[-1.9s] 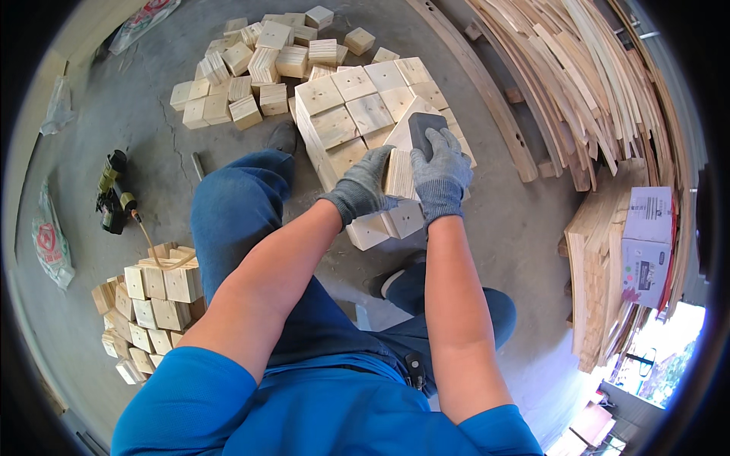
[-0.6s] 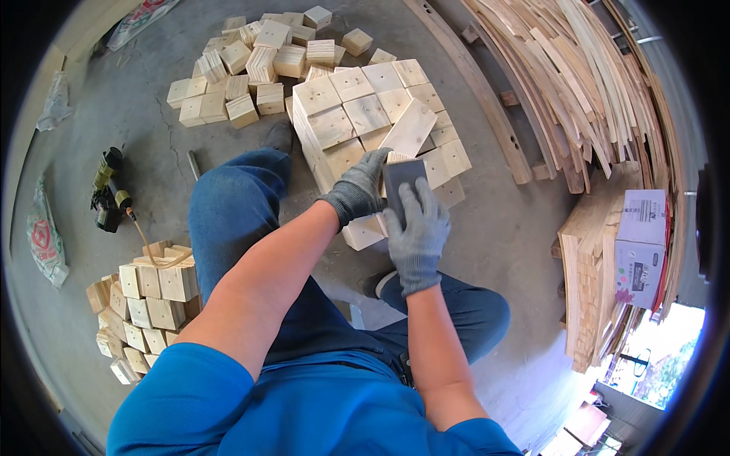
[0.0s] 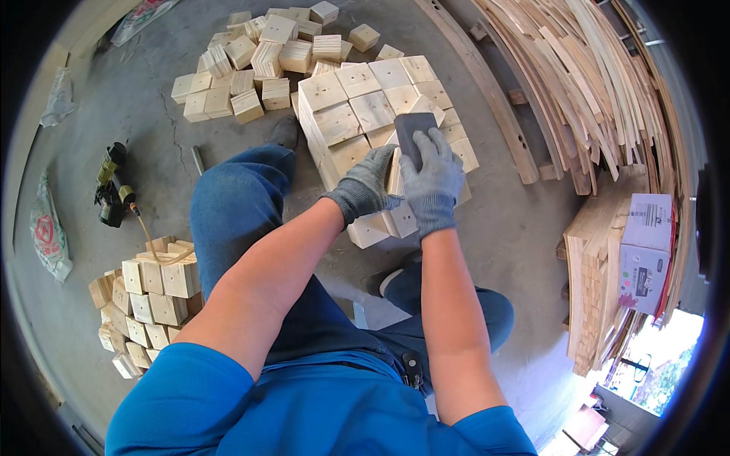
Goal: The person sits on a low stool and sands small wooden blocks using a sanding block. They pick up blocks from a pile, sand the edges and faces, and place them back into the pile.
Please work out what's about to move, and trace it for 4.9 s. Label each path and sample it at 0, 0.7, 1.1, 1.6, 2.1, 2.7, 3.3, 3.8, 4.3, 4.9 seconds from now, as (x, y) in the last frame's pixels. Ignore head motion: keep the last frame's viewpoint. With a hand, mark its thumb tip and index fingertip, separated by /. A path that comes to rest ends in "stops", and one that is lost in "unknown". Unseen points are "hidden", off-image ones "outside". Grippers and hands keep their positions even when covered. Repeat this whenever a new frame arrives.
dark gray sanding block: (417, 139) (423, 205) (439, 137) (432, 213) (442, 158) (525, 227) (526, 262) (535, 253) (529, 262) (539, 266)
small wooden block: (398, 173) (410, 171) (408, 174) (411, 174) (408, 173) (411, 170) (399, 198) (409, 179) (429, 222) (478, 181)
left hand: (402, 200)/(396, 147) (399, 201)/(396, 148) (402, 201)/(396, 147) (401, 202)/(397, 149) (400, 202)/(395, 148) (402, 201)/(394, 143) (400, 228)/(386, 170) (415, 207)/(395, 158) (426, 251)/(420, 197) (455, 204)/(487, 186)
right hand: (406, 163)/(419, 138) (406, 226)/(423, 203) (428, 157)/(444, 137) (414, 233)/(431, 210) (429, 178)/(444, 157) (519, 229)/(531, 221) (528, 262)/(534, 257) (539, 256)/(544, 249) (530, 267)/(538, 260) (543, 274)/(544, 264)

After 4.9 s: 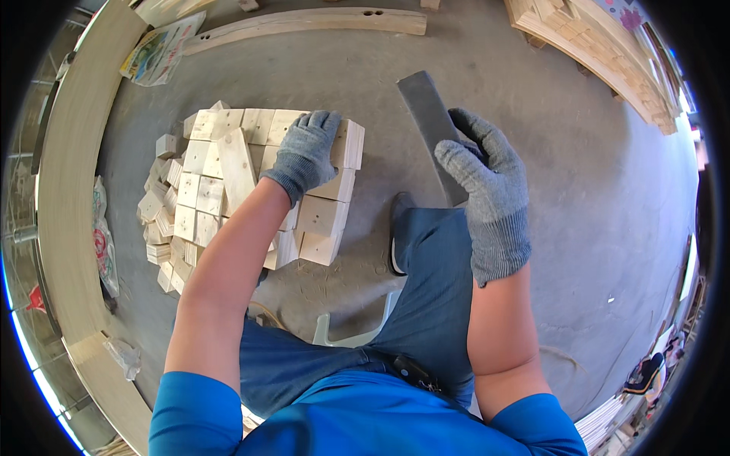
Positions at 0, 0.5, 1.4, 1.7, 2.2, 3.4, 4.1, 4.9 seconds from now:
dark gray sanding block: (435, 137) (419, 140) (416, 139) (414, 139) (410, 132) (380, 142) (381, 154) (381, 158)
small wooden block: (316, 129) (315, 126) (308, 127) (289, 128) stops
left hand: (333, 165)/(335, 116) (323, 142)/(338, 113) (323, 157)/(325, 107) (260, 225)/(233, 185) (256, 271)/(235, 251) (167, 234)/(153, 235) (203, 185)/(188, 161) (172, 179)/(151, 164)
right hand: (440, 147)/(453, 117) (429, 150)/(442, 118) (425, 151)/(438, 116) (420, 149)/(434, 116) (409, 139)/(422, 111) (383, 153)/(388, 118) (377, 169)/(396, 126) (383, 177)/(393, 128)

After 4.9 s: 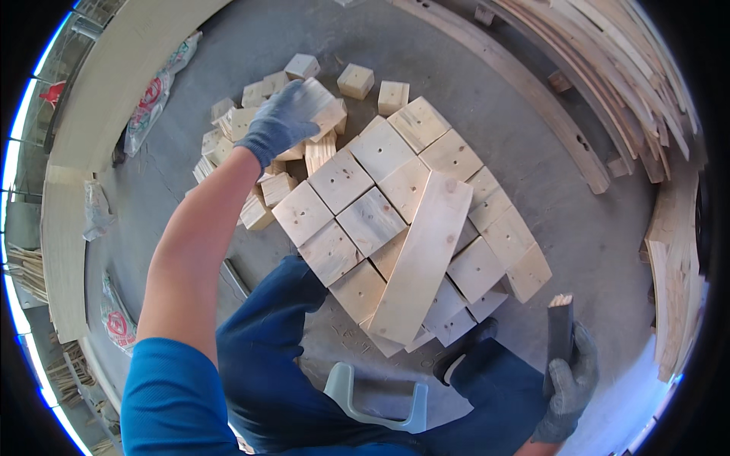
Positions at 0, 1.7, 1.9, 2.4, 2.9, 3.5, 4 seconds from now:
dark gray sanding block: (559, 344) (560, 341) (555, 336) (554, 341) (504, 374) (451, 354) (410, 331)
small wooden block: (321, 108) (414, 291) (404, 294) (415, 277) (419, 280) (421, 281) (417, 272)
left hand: (317, 128)/(303, 86) (427, 322)/(389, 255) (410, 330)/(380, 255) (393, 314)/(375, 240) (406, 324)/(405, 242) (417, 321)/(408, 248) (417, 320)/(408, 254)
right hand: (556, 365)/(578, 327) (546, 359)/(573, 335) (545, 357)/(572, 333) (543, 355)/(569, 333) (492, 389)/(519, 364) (439, 373)/(466, 354) (404, 354)/(410, 331)

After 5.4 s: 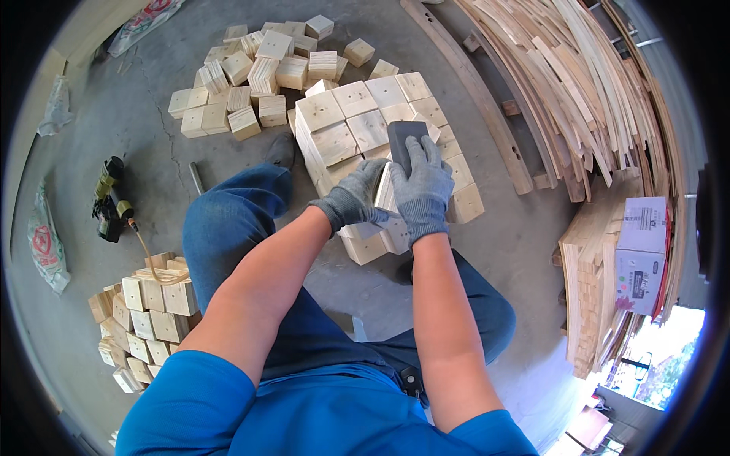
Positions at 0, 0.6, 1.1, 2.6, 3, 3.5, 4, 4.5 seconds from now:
dark gray sanding block: (408, 146) (403, 199) (406, 164) (412, 220) (425, 149) (409, 227) (411, 151) (395, 226)
right hand: (394, 169)/(410, 142) (390, 221)/(406, 191) (394, 187)/(409, 159) (397, 240)/(415, 213) (416, 167)/(432, 143) (392, 249)/(409, 221) (402, 173)/(416, 146) (382, 250)/(396, 220)

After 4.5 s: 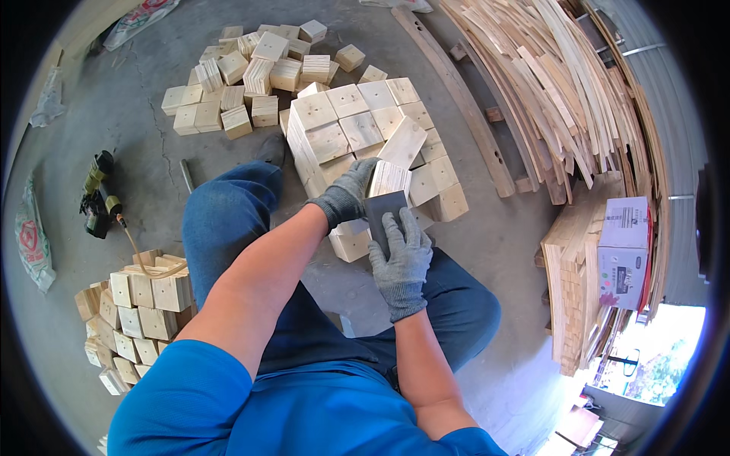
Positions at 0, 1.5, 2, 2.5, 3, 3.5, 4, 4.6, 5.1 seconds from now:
dark gray sanding block: (388, 221) (397, 172) (400, 190) (392, 211) (406, 161) (394, 225) (406, 154) (398, 223) (416, 162)
small wooden block: (390, 181) (376, 187) (379, 185) (392, 178) (382, 187) (391, 183) (383, 187) (392, 183) (387, 187)
right hand: (375, 244)/(389, 215) (386, 193)/(401, 165) (385, 209)/(403, 182) (379, 235)/(394, 205) (391, 180)/(408, 154) (380, 249)/(395, 220) (396, 172)/(411, 147) (384, 247)/(399, 218) (404, 182)/(420, 158)

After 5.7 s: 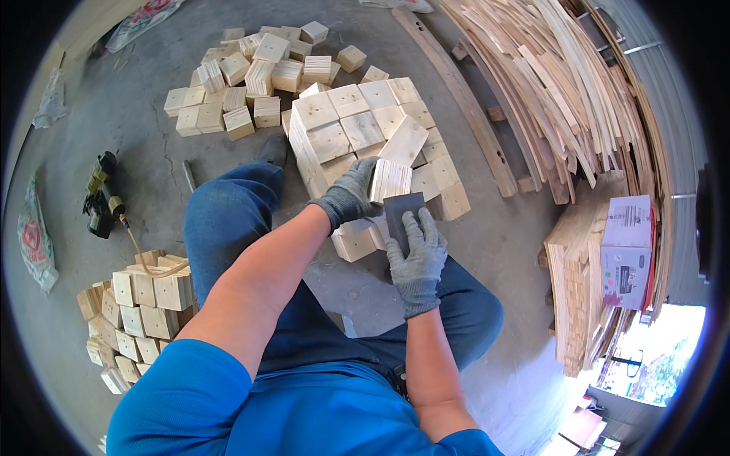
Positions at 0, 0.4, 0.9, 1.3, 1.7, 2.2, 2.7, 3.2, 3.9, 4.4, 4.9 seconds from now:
dark gray sanding block: (406, 221) (419, 168) (424, 222) (418, 252) (404, 238) (407, 237) (397, 241) (418, 250) (421, 245) (404, 227) (400, 155)
small wooden block: (390, 181) (387, 186) (389, 186) (386, 184) (378, 190) (381, 192) (378, 191) (383, 184) (388, 192) (379, 190) (378, 192)
left hand: (382, 212)/(378, 161) (380, 215)/(378, 162) (381, 214)/(378, 162) (380, 213)/(368, 158) (357, 224)/(350, 169) (359, 220)/(353, 171) (375, 224)/(358, 162) (373, 211)/(372, 158) (368, 229)/(387, 192) (379, 222)/(365, 163) (383, 219)/(373, 173)
right hand: (393, 243)/(409, 214) (408, 187)/(422, 162) (412, 241)/(431, 216) (410, 261)/(430, 243) (399, 246)/(419, 229) (401, 243)/(419, 228) (391, 253)/(406, 234) (413, 256)/(427, 241) (415, 251)/(430, 238) (394, 251)/(413, 227) (390, 179)/(402, 155)

